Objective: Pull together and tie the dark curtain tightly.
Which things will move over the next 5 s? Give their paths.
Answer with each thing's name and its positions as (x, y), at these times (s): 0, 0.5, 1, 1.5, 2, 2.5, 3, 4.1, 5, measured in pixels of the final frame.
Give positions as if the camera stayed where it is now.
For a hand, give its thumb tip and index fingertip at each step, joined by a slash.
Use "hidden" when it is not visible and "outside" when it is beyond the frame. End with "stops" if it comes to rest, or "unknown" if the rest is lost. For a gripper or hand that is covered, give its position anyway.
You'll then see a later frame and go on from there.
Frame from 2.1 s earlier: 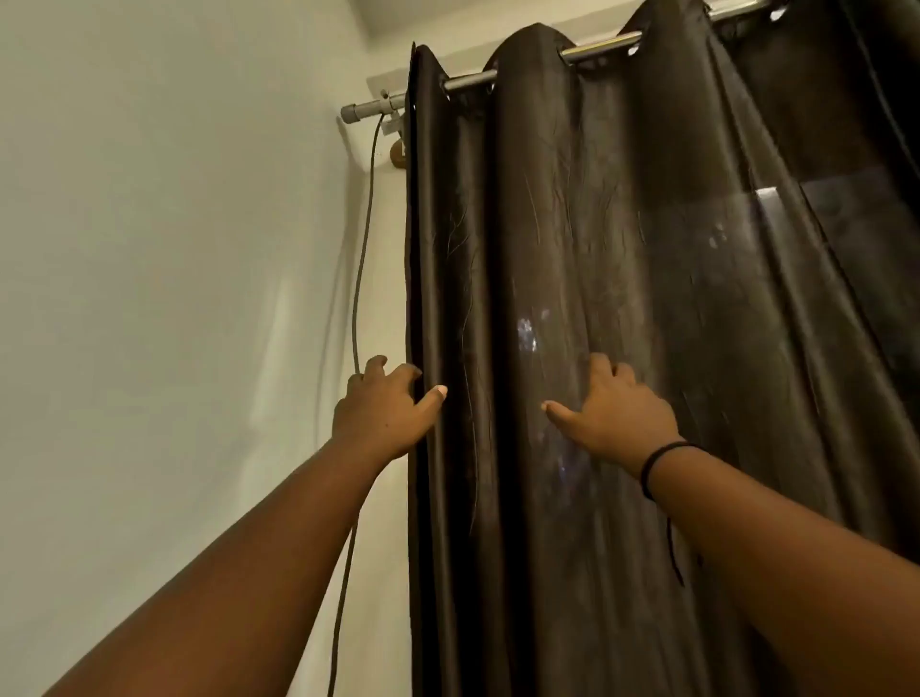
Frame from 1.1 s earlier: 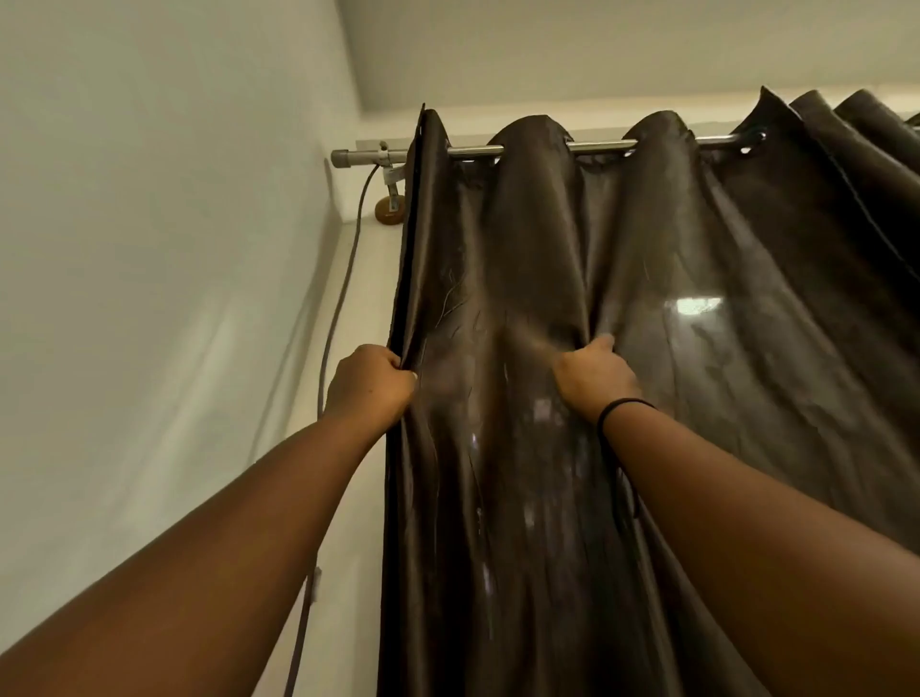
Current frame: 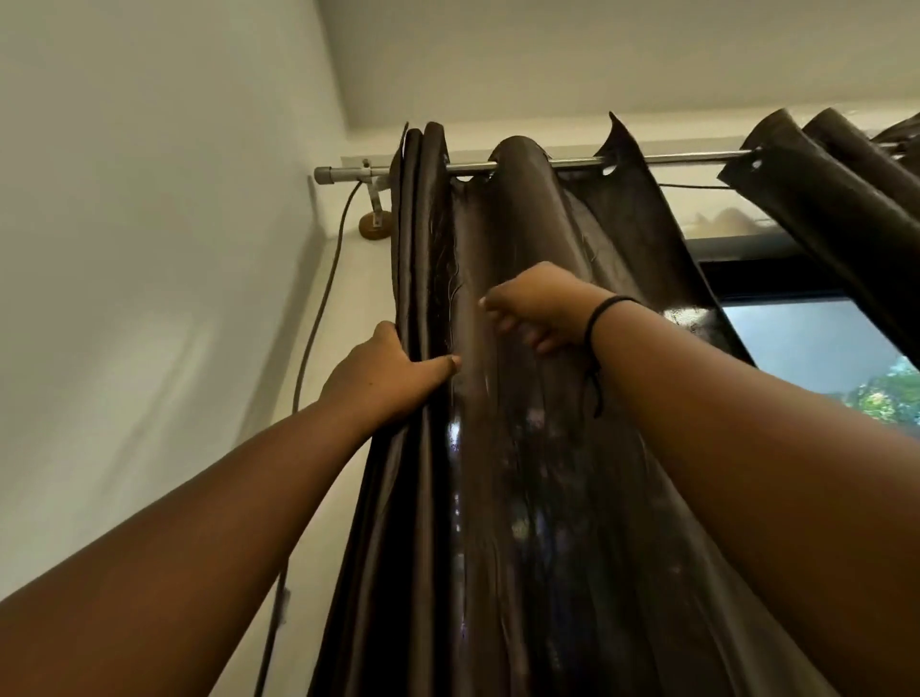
dark brown curtain: (517, 402) (539, 392) (508, 399) (494, 437) (505, 435) (489, 440) (509, 414) (421, 406) (480, 470)
left hand: (460, 355)/(403, 332) (445, 344)/(415, 340) (461, 345)/(445, 333) (431, 355)/(430, 357) (458, 381)/(438, 357) (444, 384)/(424, 364) (480, 325)/(451, 370) (382, 345)/(368, 354) (500, 408)/(502, 399)
right hand: (479, 308)/(500, 319) (640, 325)/(646, 321) (448, 300)/(445, 306) (439, 335)/(469, 345) (529, 348)/(584, 330) (486, 337)/(494, 345) (484, 319)/(486, 336) (427, 323)/(433, 322) (485, 387)/(481, 383)

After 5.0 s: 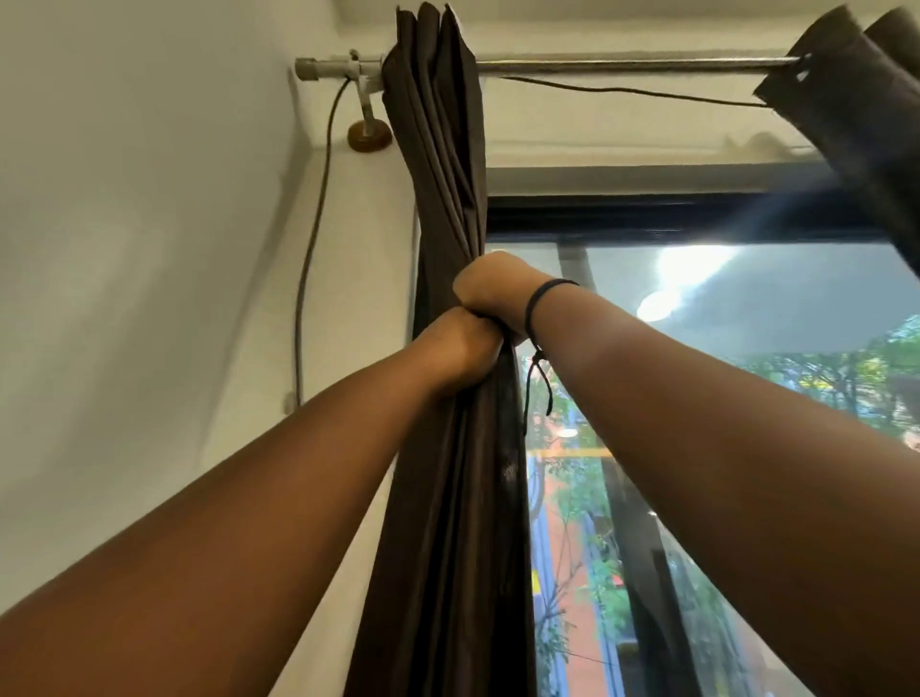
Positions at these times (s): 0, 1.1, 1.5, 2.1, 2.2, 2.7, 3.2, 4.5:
dark brown curtain: (463, 395) (550, 557) outside outside outside outside outside outside
left hand: (487, 326)/(491, 319) (578, 504)/(513, 419) outside/(535, 682) outside outside outside outside outside
right hand: (470, 300)/(467, 299) (489, 421)/(493, 439) (473, 652)/(477, 640) outside outside outside outside outside

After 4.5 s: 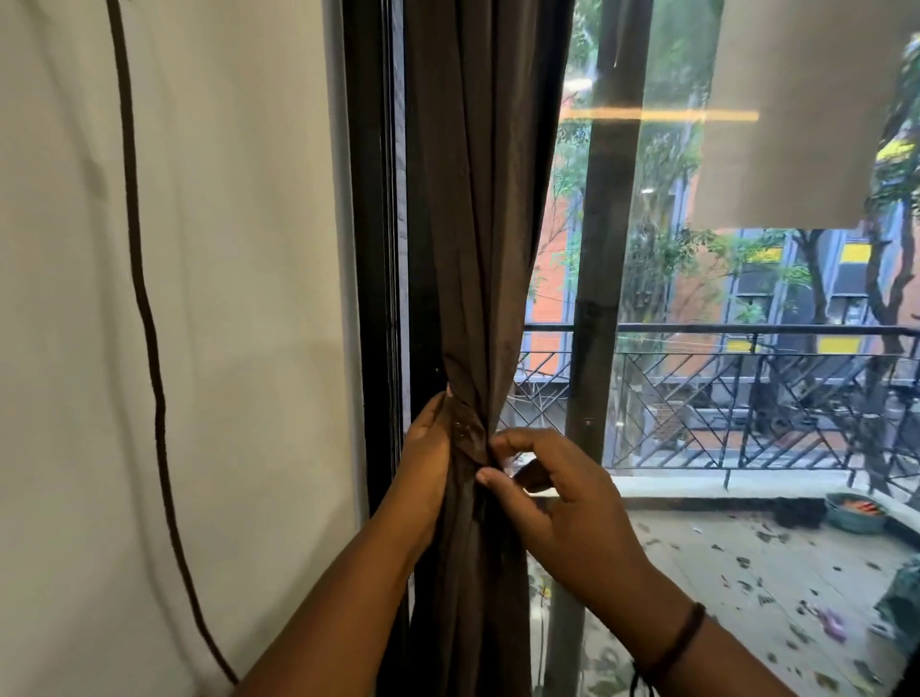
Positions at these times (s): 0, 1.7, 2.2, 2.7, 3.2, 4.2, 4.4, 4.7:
dark brown curtain: (482, 359) (423, 385) (459, 371) (506, 383) (489, 371) (428, 342) (439, 335) (476, 317)
right hand: (482, 468)/(490, 442) (515, 536)/(489, 540) (511, 492)/(526, 516) (547, 539)/(531, 501) (559, 446)/(588, 490) (471, 436)/(466, 417) (488, 455)/(477, 427) (539, 442)/(521, 422)

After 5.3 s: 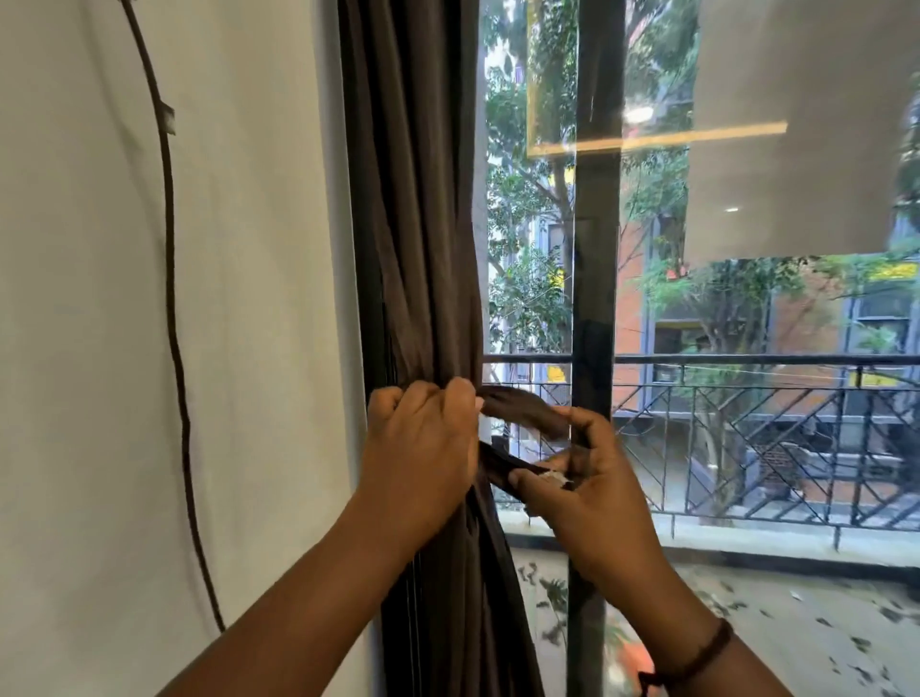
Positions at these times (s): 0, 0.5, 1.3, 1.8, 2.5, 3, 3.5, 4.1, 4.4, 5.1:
dark brown curtain: (436, 345) (435, 349) (427, 360) (417, 372) (392, 364) (351, 366) (369, 386) (408, 409) (391, 420) (423, 487)
left hand: (470, 398)/(464, 409) (467, 451)/(474, 452) (475, 407)/(479, 414) (452, 441)/(475, 421) (404, 452)/(426, 438) (357, 450)/(388, 426) (391, 499)/(397, 477) (406, 540)/(396, 590) (391, 558)/(392, 597) (355, 533)/(373, 546)
right hand: (510, 475)/(539, 410) (476, 398)/(527, 365) (449, 460)/(463, 489) (452, 452)/(466, 420) (414, 453)/(435, 431) (415, 455)/(394, 423) (424, 431)/(426, 438) (475, 397)/(450, 402) (435, 407)/(421, 391) (475, 524)/(463, 531)

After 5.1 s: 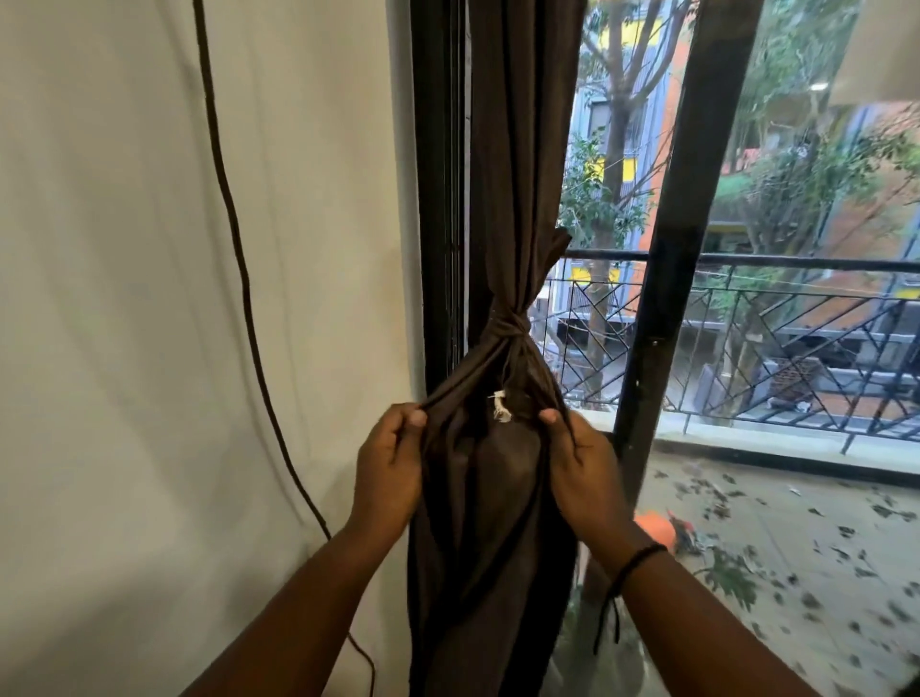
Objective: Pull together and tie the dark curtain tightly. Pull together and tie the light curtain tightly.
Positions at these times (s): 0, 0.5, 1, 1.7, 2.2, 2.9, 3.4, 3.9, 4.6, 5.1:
dark brown curtain: (503, 366) (534, 439) (486, 504) (502, 256) outside outside hidden hidden hidden hidden
left hand: (418, 409)/(437, 422) (456, 448)/(440, 450) (359, 566)/(354, 563) (505, 154)/(489, 144) outside/(303, 7) (425, 167)/(459, 180) outside/(785, 189) unknown
right hand: (543, 408)/(527, 414) (603, 427)/(611, 436) (636, 548)/(639, 522) (609, 103)/(547, 166) outside (612, 190)/(620, 234) (905, 402)/(919, 331) unknown

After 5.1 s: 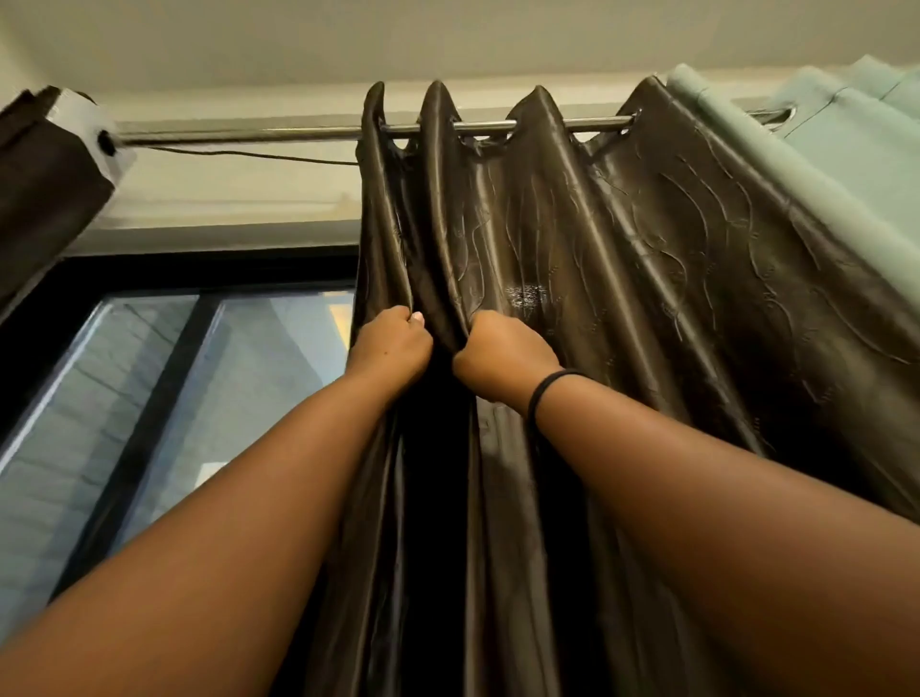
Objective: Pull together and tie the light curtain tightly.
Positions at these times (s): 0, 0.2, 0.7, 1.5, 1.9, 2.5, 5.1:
dark brown curtain: (561, 374) (623, 388) (636, 398) (490, 403) (563, 408) (461, 404) (507, 686)
left hand: (415, 310)/(416, 330) (487, 300)/(485, 313) (559, 307)/(526, 303) (370, 276)/(371, 304) (521, 282)/(457, 276) (426, 282)/(411, 277) (504, 635)/(489, 570)
right hand: (461, 350)/(469, 347) (522, 333)/(522, 334) (621, 303)/(665, 248) (375, 275)/(381, 289) (580, 279)/(625, 214) (410, 240)/(413, 245) (486, 580)/(462, 596)

